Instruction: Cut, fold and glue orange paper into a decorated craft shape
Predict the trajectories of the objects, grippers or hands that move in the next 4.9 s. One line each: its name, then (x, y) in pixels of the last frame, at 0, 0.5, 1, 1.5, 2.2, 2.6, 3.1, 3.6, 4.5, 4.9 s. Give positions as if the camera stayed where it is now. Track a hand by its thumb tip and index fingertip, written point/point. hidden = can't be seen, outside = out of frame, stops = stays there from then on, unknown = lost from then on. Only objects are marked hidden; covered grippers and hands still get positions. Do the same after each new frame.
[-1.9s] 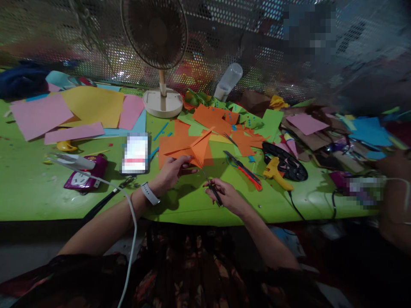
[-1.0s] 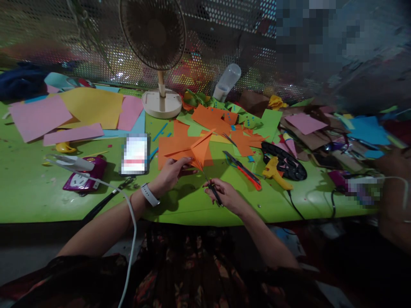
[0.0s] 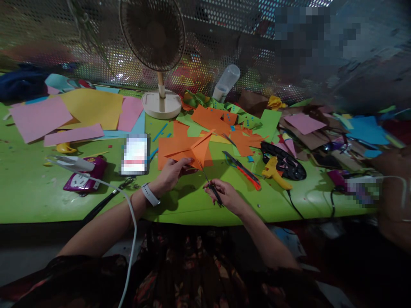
folded orange paper: (196, 151) (196, 152) (196, 152) (196, 152) (197, 153) (197, 153) (198, 154) (201, 157) stops
left hand: (193, 159)/(191, 163) (193, 159)/(192, 162) (193, 159)/(192, 162) (193, 160)/(192, 163) (193, 160)/(193, 164) (193, 160)/(192, 164) (195, 162)/(194, 164) (197, 164)/(196, 169) stops

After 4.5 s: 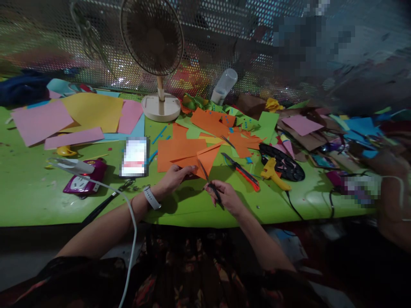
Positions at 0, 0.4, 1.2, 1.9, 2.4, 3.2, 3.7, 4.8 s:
folded orange paper: (201, 160) (201, 160) (202, 161) (203, 161) (202, 162) (201, 163) (191, 158) (196, 187)
black-handled scissors: (211, 184) (211, 184) (210, 182) (210, 182) (211, 182) (211, 184) (225, 176) (230, 169)
left hand: (196, 166)/(196, 173) (196, 167)/(196, 173) (198, 169)/(198, 174) (198, 170)/(198, 174) (198, 170)/(198, 174) (197, 170)/(197, 175) (190, 160)/(188, 161) (193, 185)/(183, 202)
right hand: (204, 190)/(206, 192) (203, 191)/(206, 193) (203, 188)/(206, 191) (203, 188)/(206, 191) (202, 189)/(206, 190) (202, 189)/(207, 192) (219, 184)/(222, 180) (207, 188)/(200, 188)

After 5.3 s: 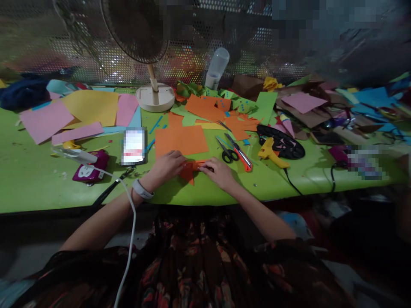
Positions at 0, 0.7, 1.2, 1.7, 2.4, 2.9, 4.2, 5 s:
folded orange paper: (190, 169) (190, 169) (190, 169) (191, 166) (192, 165) (192, 166) (197, 164) (196, 165)
left hand: (186, 166)/(188, 165) (184, 165)/(185, 165) (183, 165)/(184, 165) (184, 176)/(191, 171) (185, 175)/(192, 172) (194, 189)/(191, 176) (197, 185)/(194, 172) (193, 184)/(194, 172)
right hand: (199, 168)/(199, 168) (198, 165)/(200, 167) (199, 166)/(200, 169) (199, 164)/(201, 168) (198, 164)/(201, 166) (198, 164)/(200, 166) (202, 163)/(207, 163) (200, 171)/(208, 170)

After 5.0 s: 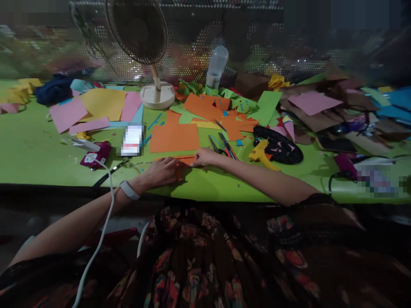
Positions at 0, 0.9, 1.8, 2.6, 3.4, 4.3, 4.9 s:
left hand: (180, 179)/(184, 168) (187, 168)/(180, 175) (173, 171)/(177, 156) (180, 161)/(185, 151) unknown
right hand: (189, 168)/(196, 167) (189, 170)/(198, 165) (190, 169)/(198, 169) (192, 159)/(195, 156) (193, 154)/(194, 157) (191, 154)/(193, 154) (191, 152)/(194, 151)

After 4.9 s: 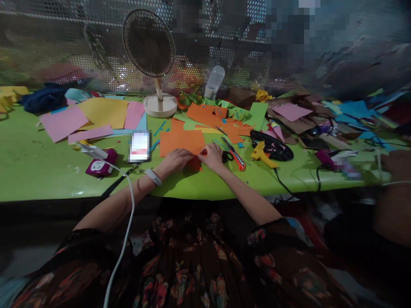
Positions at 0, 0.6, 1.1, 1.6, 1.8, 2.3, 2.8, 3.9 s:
left hand: (187, 160)/(194, 159) (184, 163)/(195, 160) (188, 168)/(196, 160) (187, 164)/(194, 161) (185, 164)/(195, 163) (188, 166)/(191, 167) (187, 166)/(191, 166) (191, 158)/(188, 163)
right hand: (199, 155)/(201, 154) (202, 167)/(205, 150) (199, 164)/(205, 146) (206, 162)/(202, 149) (203, 163)/(197, 157) (200, 163)/(197, 157) (197, 175)/(198, 158) unknown

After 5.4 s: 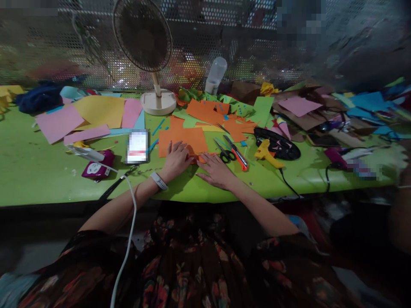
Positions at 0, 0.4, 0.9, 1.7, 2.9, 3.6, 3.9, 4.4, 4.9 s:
left hand: (193, 156)/(189, 158) (198, 182)/(197, 162) stops
right hand: (197, 175)/(196, 161) (197, 175)/(195, 161) (198, 173)/(198, 159) (198, 171)/(196, 158) (198, 172)/(196, 159) (197, 164)/(204, 166) stops

